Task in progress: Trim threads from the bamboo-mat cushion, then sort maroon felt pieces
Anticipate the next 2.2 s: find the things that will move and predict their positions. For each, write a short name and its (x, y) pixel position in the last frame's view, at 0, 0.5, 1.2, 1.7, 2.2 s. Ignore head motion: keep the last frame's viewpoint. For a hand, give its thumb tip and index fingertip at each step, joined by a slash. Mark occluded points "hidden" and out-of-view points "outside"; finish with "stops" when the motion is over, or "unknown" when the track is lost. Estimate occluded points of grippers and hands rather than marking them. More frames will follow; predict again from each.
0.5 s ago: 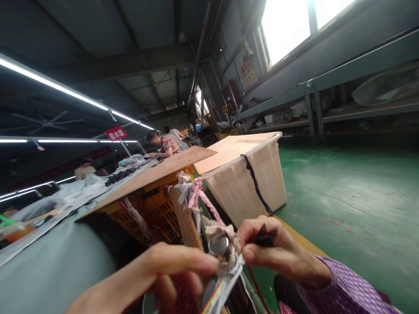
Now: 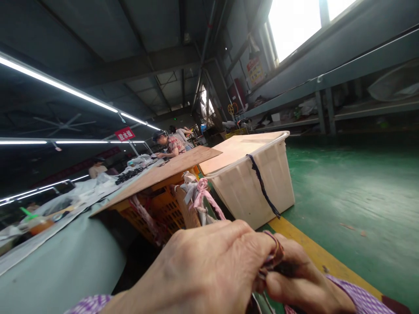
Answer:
black thread snips: hidden hidden hidden (360, 258) (281, 260)
white and maroon fabric strip: (274, 251) (305, 305) (305, 295) (291, 291) (263, 283)
left hand: (257, 263)/(273, 267) (260, 257)/(264, 285) (265, 251)/(278, 264) (258, 269)/(269, 277) (272, 306)/(269, 310)
right hand: (266, 286)/(266, 295) outside (294, 260)/(290, 267) (352, 277)/(329, 268) (247, 279)/(245, 264)

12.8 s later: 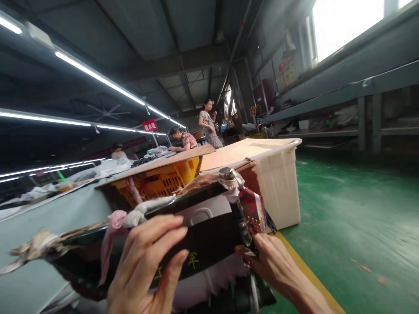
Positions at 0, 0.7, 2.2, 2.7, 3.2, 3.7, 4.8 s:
black thread snips: hidden (269, 214) hidden (283, 231) (324, 229) hidden (270, 232)
white and maroon fabric strip: (252, 208) (227, 196) (307, 216) (240, 199) (241, 206) (253, 215) (229, 231)
green metal-frame chair: (187, 257) (188, 283) stops
left hand: (180, 251)/(183, 235) (237, 191)/(239, 177) (238, 200)/(250, 197) (239, 201)/(248, 197) (239, 211)/(250, 205) (245, 220)/(254, 216) (226, 250)/(228, 254)
right hand: (237, 245)/(244, 250) (242, 204)/(243, 211) unknown

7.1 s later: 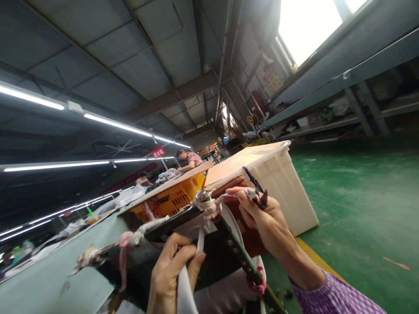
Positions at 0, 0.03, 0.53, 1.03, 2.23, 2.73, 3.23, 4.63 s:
black thread snips: (261, 201) (260, 202) (239, 214) hidden (236, 218) (243, 209) (250, 198) (235, 209)
white and maroon fabric strip: (208, 214) (207, 214) (210, 230) (205, 236) (211, 234) (217, 240) (221, 236) (209, 226)
left hand: (198, 251)/(199, 260) (199, 251)/(200, 259) (215, 252)/(216, 256) (204, 255)/(207, 262) (214, 246)/(219, 248) (221, 256)/(225, 253) (218, 254)/(222, 246) (210, 220)/(210, 213)
right hand: (236, 191)/(224, 194) (235, 193)/(223, 195) (219, 211)/(214, 204) unknown

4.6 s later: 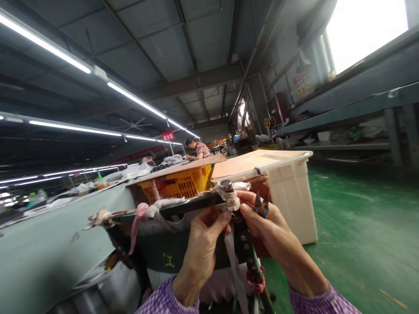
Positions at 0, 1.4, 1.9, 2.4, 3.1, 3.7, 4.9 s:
black thread snips: (261, 208) (296, 214) (297, 203) (296, 195) (294, 196) (285, 196) (288, 146)
white and maroon fabric strip: (230, 218) (245, 213) (249, 209) (248, 205) (248, 204) (244, 203) (238, 188)
left hand: (234, 212)/(232, 205) (216, 224)/(220, 223) (218, 260)/(227, 264) (193, 199)/(197, 198) (221, 165)/(214, 174) (249, 190)/(245, 192) (255, 187)/(248, 193)
right hand: (239, 204)/(230, 196) (269, 208)/(254, 215) (273, 200)/(260, 200) (277, 194)/(260, 193) (275, 194)/(259, 194) (270, 192)/(255, 191) (266, 150)/(263, 157)

